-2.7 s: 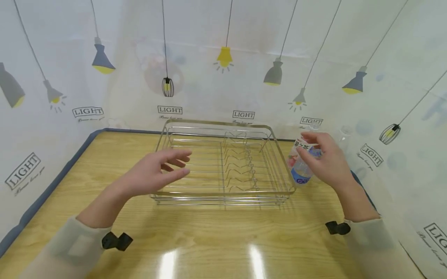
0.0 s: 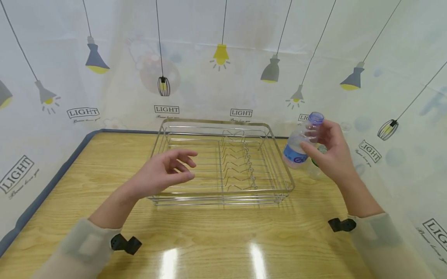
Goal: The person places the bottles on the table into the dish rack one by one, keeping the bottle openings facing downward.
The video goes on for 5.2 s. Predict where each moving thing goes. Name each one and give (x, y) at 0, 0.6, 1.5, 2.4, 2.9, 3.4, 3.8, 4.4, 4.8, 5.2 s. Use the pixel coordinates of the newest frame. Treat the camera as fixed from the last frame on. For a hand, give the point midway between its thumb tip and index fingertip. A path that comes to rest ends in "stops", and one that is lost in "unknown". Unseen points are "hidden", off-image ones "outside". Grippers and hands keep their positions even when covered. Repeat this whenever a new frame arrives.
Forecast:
small clear bottle with blue label: (301, 143) (256, 150) (224, 162) (219, 157) (216, 155) (217, 155) (218, 156) (217, 155) stops
left hand: (198, 164) (215, 162) (221, 151) (211, 149) (203, 148) (201, 151) (200, 154) (204, 152) (209, 153) (211, 154)
right hand: (303, 134) (257, 141) (227, 153) (228, 160) (230, 161) (234, 158) (237, 157) (237, 155) (237, 149) (234, 145)

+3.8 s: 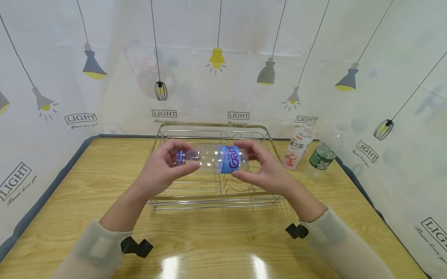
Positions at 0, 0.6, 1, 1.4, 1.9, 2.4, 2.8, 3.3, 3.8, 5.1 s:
small clear bottle with blue label: (214, 158) (213, 157) (213, 155) (212, 155) (213, 152) (215, 149) (215, 149) (215, 150) (221, 149) (212, 127)
left hand: (197, 157) (201, 154) (206, 156) (208, 156) (210, 156) (209, 149) (209, 148) (209, 150) (192, 151) (152, 176)
right hand: (234, 159) (234, 157) (233, 151) (231, 147) (228, 142) (226, 140) (221, 143) (219, 144) (226, 140) (217, 121)

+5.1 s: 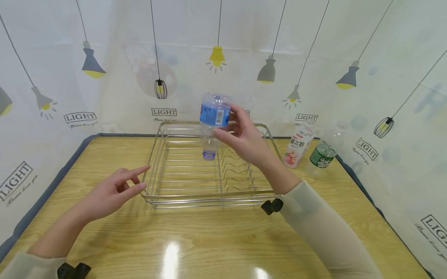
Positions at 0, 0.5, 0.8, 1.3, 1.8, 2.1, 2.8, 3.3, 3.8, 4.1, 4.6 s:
small clear bottle with blue label: (213, 126) (194, 108) (183, 103) (179, 101) (175, 109) (174, 114) (171, 134) stops
right hand: (218, 119) (200, 102) (190, 97) (186, 95) (181, 102) (181, 108) (177, 127) stops

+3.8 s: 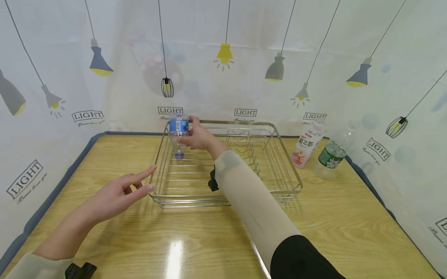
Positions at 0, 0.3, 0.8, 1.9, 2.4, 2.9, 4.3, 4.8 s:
right hand: (187, 127) (187, 127) (186, 127) (188, 125) (195, 111) (208, 94) (294, 138) (341, 136)

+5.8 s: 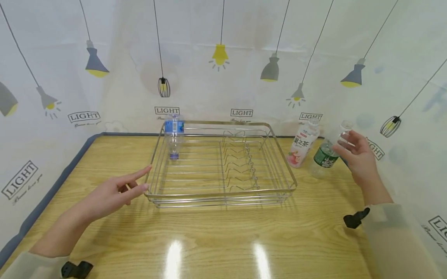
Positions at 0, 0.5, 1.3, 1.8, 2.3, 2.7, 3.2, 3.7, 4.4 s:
clear bottle with green label: (329, 153) (329, 152) (324, 136) (303, 131) (268, 140) (245, 150) (233, 156) (231, 154) (217, 145)
left hand: (154, 174) (154, 174) (153, 173) (152, 156) (188, 147) (218, 141) (227, 138) (225, 137) (198, 132)
right hand: (334, 137) (333, 137) (328, 119) (308, 115) (269, 124) (243, 132) (230, 140) (227, 140) (238, 146)

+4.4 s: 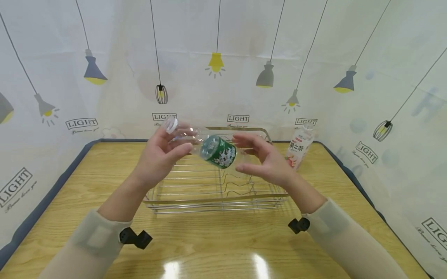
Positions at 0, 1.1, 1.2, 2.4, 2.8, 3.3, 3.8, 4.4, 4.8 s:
clear bottle with green label: (213, 149) (212, 150) (213, 151) (212, 162) (212, 160) (210, 147) (210, 142) stops
left hand: (194, 137) (187, 145) (187, 146) (203, 164) (203, 162) (201, 153) (205, 149) stops
right hand: (235, 151) (239, 154) (239, 154) (238, 157) (241, 147) (238, 146) (228, 141) (221, 137) (220, 138)

